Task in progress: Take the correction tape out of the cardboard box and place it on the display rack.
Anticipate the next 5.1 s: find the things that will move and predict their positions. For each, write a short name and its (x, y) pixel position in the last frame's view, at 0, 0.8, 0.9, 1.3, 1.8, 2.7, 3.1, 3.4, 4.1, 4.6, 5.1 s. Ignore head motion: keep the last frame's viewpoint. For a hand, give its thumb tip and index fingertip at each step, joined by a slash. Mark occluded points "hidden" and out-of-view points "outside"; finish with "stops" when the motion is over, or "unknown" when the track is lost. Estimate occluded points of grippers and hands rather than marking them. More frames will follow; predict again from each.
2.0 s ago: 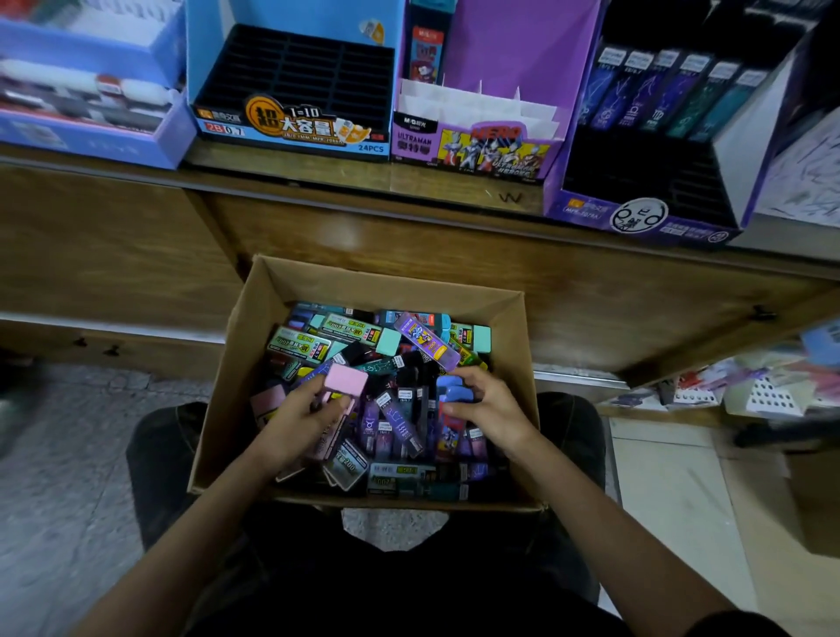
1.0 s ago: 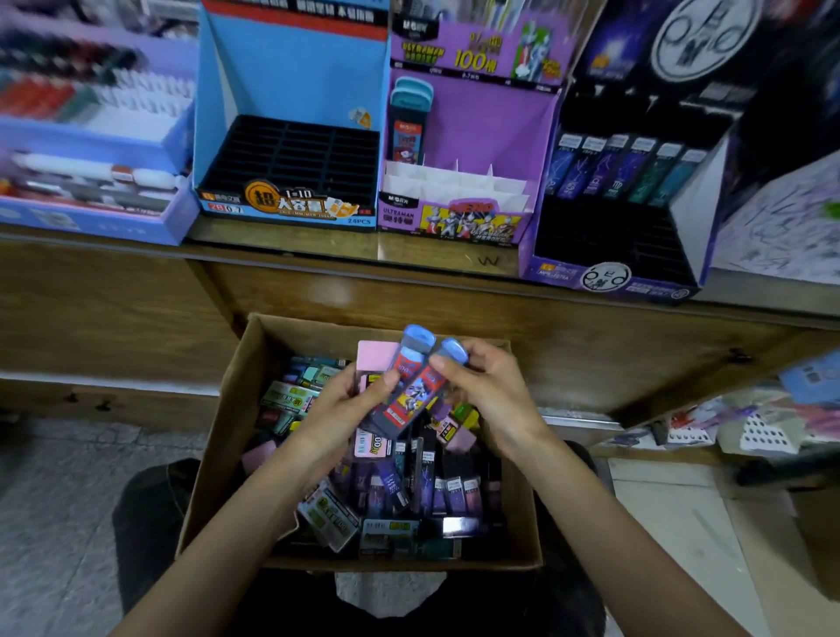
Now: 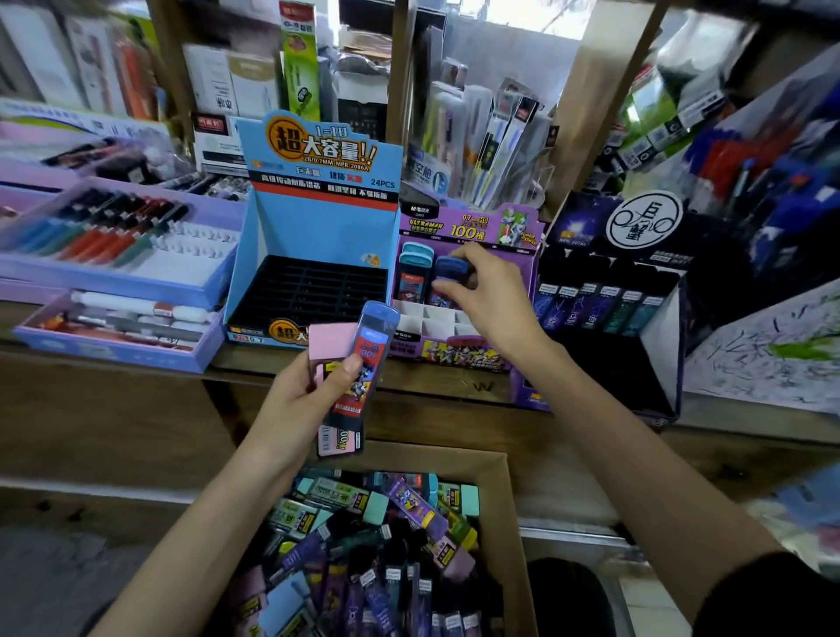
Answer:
pink-capped flat case: (336, 389) (345, 344) (334, 300) (354, 215) (368, 235) (362, 254) stops
blue-capped Ultraman case: (449, 280) hidden hidden hidden (451, 257) stops
blue-capped Ultraman case: (362, 364) (451, 269) (450, 266) (447, 285) stops
violet black-capped tube: hidden hidden hidden hidden hidden hidden hidden hidden hidden (389, 594) (417, 586)
light blue display box: (315, 252) (315, 252) (315, 252) (315, 252) (319, 260) (311, 269) (311, 269) (311, 273) (299, 272) stops
left hand: (355, 362)/(368, 344) (351, 310)/(365, 295) (340, 272)/(351, 255) (355, 201)/(359, 184) (371, 226)/(380, 210) (341, 349)/(342, 333) (327, 449)/(329, 409) (328, 400)/(325, 340) (369, 602)/(344, 564) (392, 602)/(360, 551) (413, 619)/(367, 563)
right hand: (435, 282)/(447, 264) (461, 249)/(461, 232) (461, 247)/(459, 229) (449, 283)/(450, 263) (366, 375)/(355, 342) (416, 429)/(404, 418) (432, 521)/(422, 514) (419, 517)/(408, 511) (409, 593)/(427, 564) (409, 589)/(422, 568) (441, 580)/(443, 561)

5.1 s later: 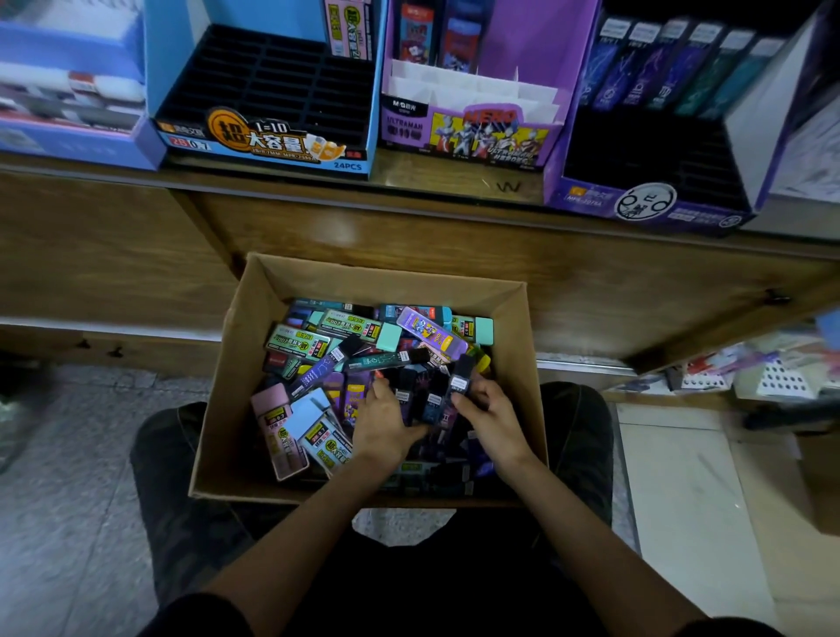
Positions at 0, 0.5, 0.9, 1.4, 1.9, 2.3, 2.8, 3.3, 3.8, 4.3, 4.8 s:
dark red black-capped tube: (455, 394) (451, 402) (471, 353) (474, 291) (741, 13) (690, 43) (685, 50) stops
violet black-capped tube: (430, 401) (417, 410) (404, 356) (438, 310) (455, 167) (478, 141) (480, 153) (516, 157) (686, 73) (721, 50) (694, 64)
blue black-capped tube: hidden (404, 394) (396, 345) (420, 299) (427, 179) (447, 164) (451, 168) (480, 170) (495, 189) (515, 198) (530, 178)
dark purple black-capped tube: hidden hidden hidden hidden hidden hidden hidden hidden (484, 241) (508, 147) (516, 165)
left hand: (427, 425)/(383, 383) (413, 407)/(405, 401) (414, 350)/(411, 358) (464, 301)/(462, 300) (497, 136)/(480, 171) (523, 107)/(500, 160) (533, 126)/(495, 169) (570, 146)/(529, 162) (538, 148)/(554, 143) (551, 114)/(550, 143) (545, 155)/(561, 125)
right hand: (454, 396)/(456, 381) (454, 395)/(460, 386) (478, 339)/(476, 333) (473, 291)/(460, 270) (730, 24)/(752, 7) (682, 46)/(697, 23) (676, 66)/(677, 60) (683, 18)/(665, 53) (757, 3)/outside (756, 11)/outside (724, 20)/(733, 19)

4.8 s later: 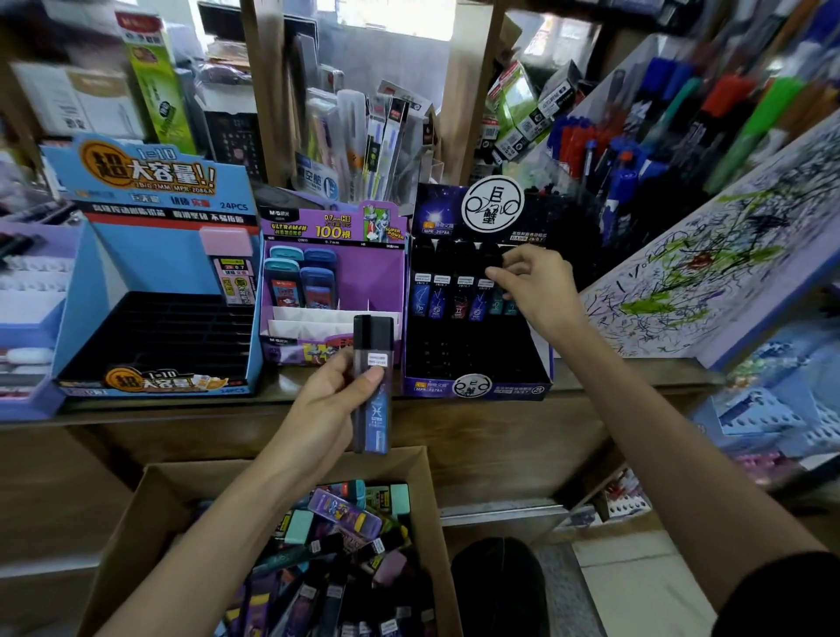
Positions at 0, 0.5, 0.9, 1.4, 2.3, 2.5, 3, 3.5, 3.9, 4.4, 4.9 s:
blue black-capped tube: (377, 385) (416, 372) (535, 278) (515, 289) (503, 297) stops
dark purple black-capped tube: (360, 381) (399, 368) (395, 352) (396, 356) (439, 342) (495, 329) (548, 272) (526, 294) stops
left hand: (379, 372)/(387, 350) (421, 363)/(425, 340) (432, 344)/(420, 333) (412, 332)/(415, 333) (446, 321)/(459, 316) (506, 313)/(509, 303) (493, 284)/(515, 245) (472, 297)/(498, 250) (472, 294)/(494, 248) (422, 371)/(431, 355) outside/(258, 630)
right hand: (489, 268)/(497, 265) (427, 328)/(428, 321) (565, 246)/(570, 240) (534, 262)/(536, 255) (512, 268)/(507, 283) (504, 294)/(507, 286) (567, 247)/(571, 235) (528, 272)/(531, 252) (534, 271)/(537, 254) (501, 330)/(495, 312) (365, 625)/(367, 588)

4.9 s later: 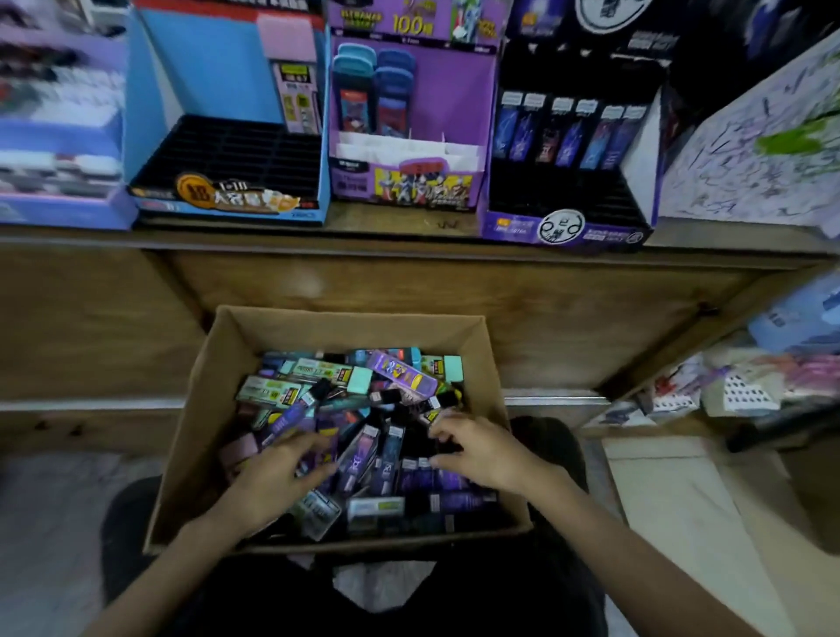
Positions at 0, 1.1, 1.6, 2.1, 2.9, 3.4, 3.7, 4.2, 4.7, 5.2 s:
light-blue-capped flat case: hidden (306, 508) (300, 467) (344, 375) (413, 270) (394, 188) (389, 209) (430, 184) (467, 157) (435, 181)
purple-teal black-capped tube: hidden (447, 463) (454, 450) (413, 389) (520, 239) (542, 90) (519, 107) (511, 121) stops
pink-purple black-capped tube: hidden hidden (443, 458) (388, 388) (433, 263) (414, 172) (407, 190) (453, 160) (601, 58) (556, 107)
left hand: (331, 473)/(329, 454) (316, 486)/(303, 483) (295, 465)/(287, 452) (360, 350)/(354, 357) (442, 269)/(439, 258) (418, 174)/(418, 154) (414, 190)/(413, 179) (461, 156)/(451, 151) (478, 112)/(484, 127) (444, 139)/(451, 145)
right hand: (427, 457)/(427, 431) (422, 468)/(426, 442) (429, 448)/(422, 419) (387, 354)/(391, 340) (549, 182)/(518, 164) (555, 47)/(557, 15) (532, 63)/(533, 33) (540, 52)/(560, 11) (630, 10)/outside (561, 66)/(560, 37)

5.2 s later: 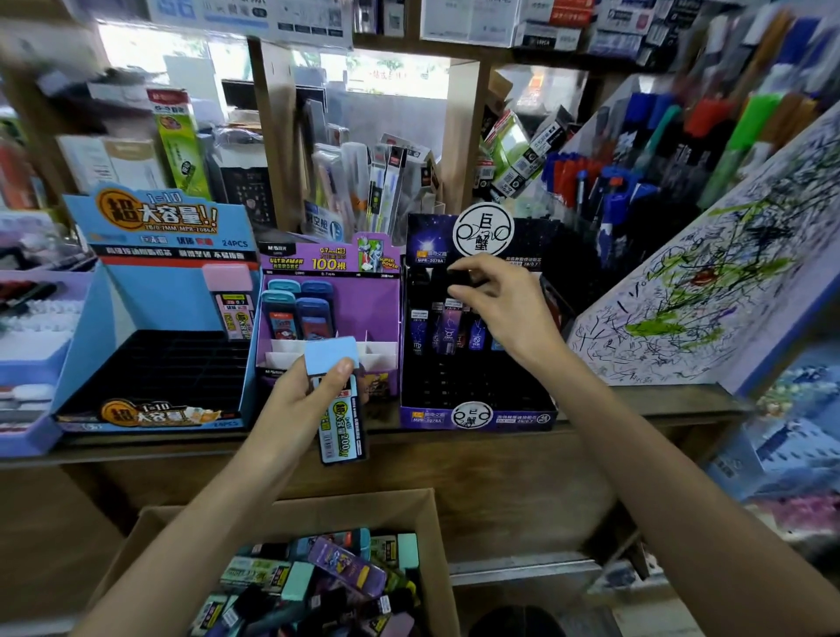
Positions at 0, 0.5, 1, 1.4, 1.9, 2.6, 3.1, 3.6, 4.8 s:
light-blue-capped flat case: (336, 399) (311, 411) (196, 401) (28, 325) (115, 300) (119, 295) (126, 307) stops
left hand: (346, 360)/(360, 355) (320, 372)/(335, 358) (187, 361)/(207, 337) (6, 283)/(38, 264) (120, 282)/(111, 264) (119, 276)/(120, 256) (111, 297)/(110, 271) (102, 449)/(117, 424) outside
right hand: (448, 288)/(443, 269) (440, 301)/(437, 284) (366, 311)/(367, 292) (135, 414)/(159, 369) (146, 421)/(167, 392) (151, 424)/(169, 395) (144, 421)/(164, 389) (198, 449)/(198, 430) outside

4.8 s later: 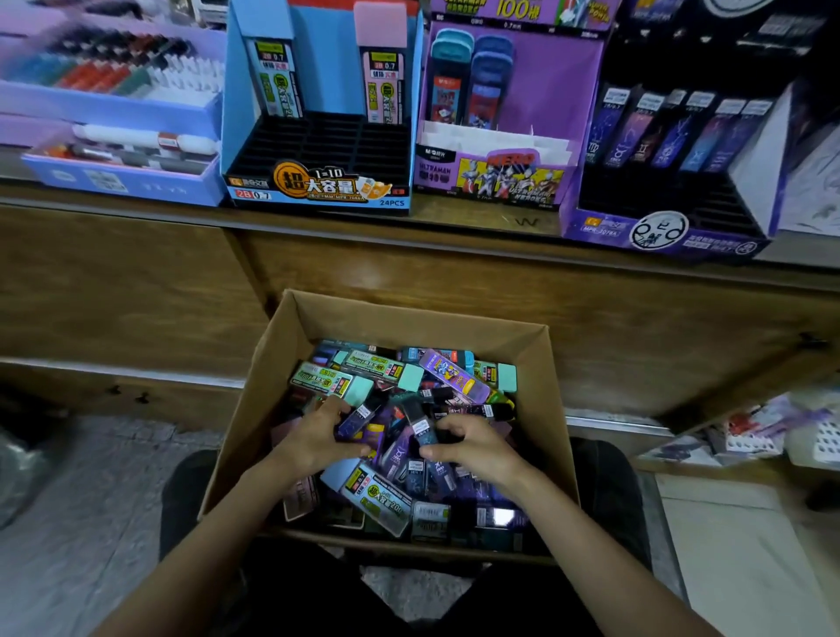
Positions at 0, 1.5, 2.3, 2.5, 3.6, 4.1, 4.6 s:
indigo black-capped tube: (427, 444) (521, 239) (688, 107) (672, 123) stops
dark red black-capped tube: hidden (447, 283) (527, 167) (545, 171) (777, 54) (700, 123) (707, 118)
blue black-capped tube: hidden (422, 279) (512, 143) (531, 147) (555, 170) (547, 176) (602, 148)
purple black-capped tube: (361, 416) (400, 271) (485, 142) (505, 140) (529, 151) (524, 154) (577, 124)
left hand: (369, 450)/(351, 412) (439, 310)/(439, 281) (530, 169)/(529, 161) (547, 175)/(546, 155) (565, 157)/(566, 156) (550, 164)/(562, 165) (613, 131)/(614, 141)
right hand: (418, 452)/(424, 439) (505, 239)/(505, 226) (675, 118)/(697, 106) (662, 131)/(672, 117) (805, 11)/(829, 18) (710, 95)/(708, 93) (756, 47)/(733, 72)

